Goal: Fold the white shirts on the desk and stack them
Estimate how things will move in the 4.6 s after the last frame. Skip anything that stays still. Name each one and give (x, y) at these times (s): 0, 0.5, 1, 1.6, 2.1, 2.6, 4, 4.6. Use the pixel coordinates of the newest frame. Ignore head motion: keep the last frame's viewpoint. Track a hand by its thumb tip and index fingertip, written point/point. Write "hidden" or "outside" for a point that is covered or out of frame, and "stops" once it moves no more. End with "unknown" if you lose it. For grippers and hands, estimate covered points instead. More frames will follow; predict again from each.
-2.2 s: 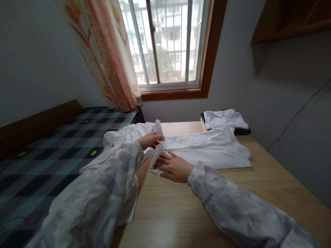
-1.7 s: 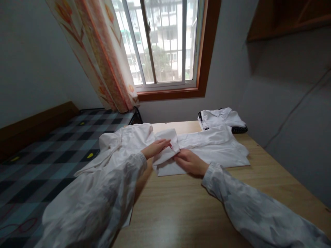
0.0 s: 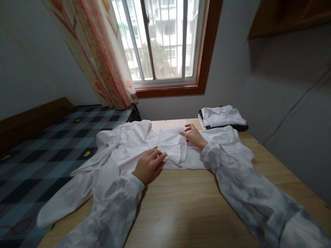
white collared shirt: (193, 152) (203, 141) (196, 158) (196, 159) (193, 156) (193, 157) (190, 154) (190, 155)
left hand: (161, 161)/(168, 157) (162, 164)/(167, 159) (168, 168)/(168, 165) (173, 166)/(175, 166) unknown
right hand: (180, 131)/(184, 128) (177, 143)/(182, 148) (180, 137)/(184, 147) (182, 140)/(186, 144) (173, 141)/(174, 140) (174, 136)/(173, 136) (174, 134)/(174, 134) (171, 138)/(172, 139)

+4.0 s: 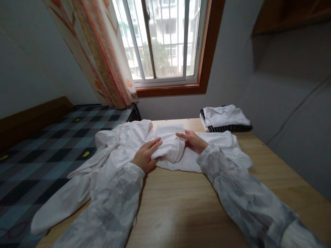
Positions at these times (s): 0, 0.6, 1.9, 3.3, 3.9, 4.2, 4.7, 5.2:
white collared shirt: (191, 156) (191, 156) (193, 159) (193, 158) (194, 157) (194, 157) (197, 155) (200, 154)
left hand: (159, 156)/(164, 142) (162, 152)/(161, 149) (169, 168)/(177, 154) (169, 158)/(168, 158) (181, 163)/(173, 164) (183, 174)/(175, 167) (165, 147)/(160, 144) (166, 149)/(161, 145)
right hand: (176, 135)/(175, 134) (172, 139)/(173, 139) (181, 147)/(185, 146) (178, 139)/(182, 143) (176, 142)/(174, 138) (177, 145)/(175, 139) (185, 144)/(179, 136) (191, 135)/(196, 128)

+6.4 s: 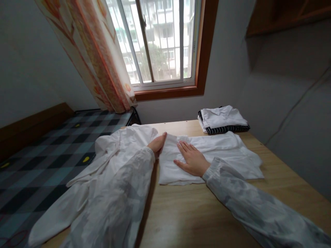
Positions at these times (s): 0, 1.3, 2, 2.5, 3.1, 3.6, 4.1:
white collared shirt: (209, 154) (203, 160) (203, 162) (212, 153) (201, 159) (200, 161) (204, 161)
left hand: (170, 132)/(167, 137) (170, 138)/(162, 143) (168, 139)/(163, 135) (181, 152)/(183, 143) (191, 177)/(191, 151) (192, 187)/(195, 154) (171, 147)/(164, 144)
right hand: (174, 161)/(176, 144) (185, 138)/(186, 137) (192, 148)/(191, 137) (184, 153)/(183, 142) (193, 161)/(193, 144) (198, 158)/(197, 144) unknown

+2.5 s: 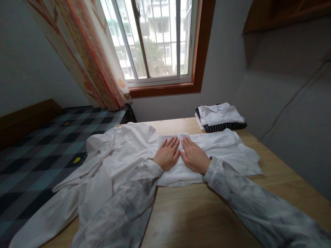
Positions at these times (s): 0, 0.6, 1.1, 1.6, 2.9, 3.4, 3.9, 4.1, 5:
white collared shirt: (209, 152) (198, 157) (198, 159) (202, 159) (181, 146) (188, 147) (190, 151) stops
left hand: (179, 151)/(181, 141) (189, 176)/(188, 150) (191, 186)/(193, 153) (168, 145)/(161, 143) (154, 137)/(148, 132) (163, 122)/(162, 117) (165, 138)/(159, 132) (156, 137)/(148, 138) (169, 150)/(173, 144)
right hand: (181, 152)/(181, 141) (190, 160)/(190, 143) (196, 157)/(195, 142) unknown

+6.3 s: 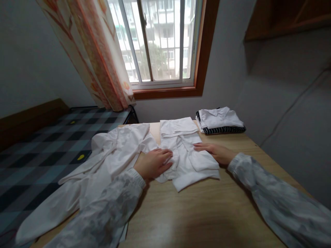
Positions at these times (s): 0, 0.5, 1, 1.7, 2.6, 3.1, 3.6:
white collared shirt: (185, 152) (186, 149) (186, 147) (181, 144) (184, 147) (184, 150) (183, 149)
left hand: (172, 163)/(174, 159) (166, 159)/(159, 162) (170, 155)/(169, 153) (160, 143)/(159, 147) (174, 158)/(178, 157) (176, 162)/(180, 162) (177, 163)/(180, 164)
right hand: (200, 156)/(193, 150) (202, 152)/(196, 144) (204, 149)/(196, 145) (179, 152)/(171, 146) (175, 141)/(177, 147) (177, 141)/(181, 139) (178, 136)/(181, 134)

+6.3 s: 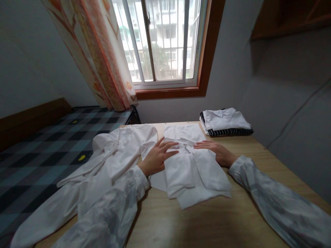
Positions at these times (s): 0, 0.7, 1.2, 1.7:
white collared shirt: (190, 162) (189, 142) (185, 137) (184, 140)
left hand: (172, 160)/(180, 154) (171, 143)/(169, 140) (170, 135)/(166, 145) (165, 139)/(160, 146)
right hand: (202, 157)/(194, 150) (198, 136)/(197, 127) (195, 131)/(195, 134) (196, 138)/(196, 136)

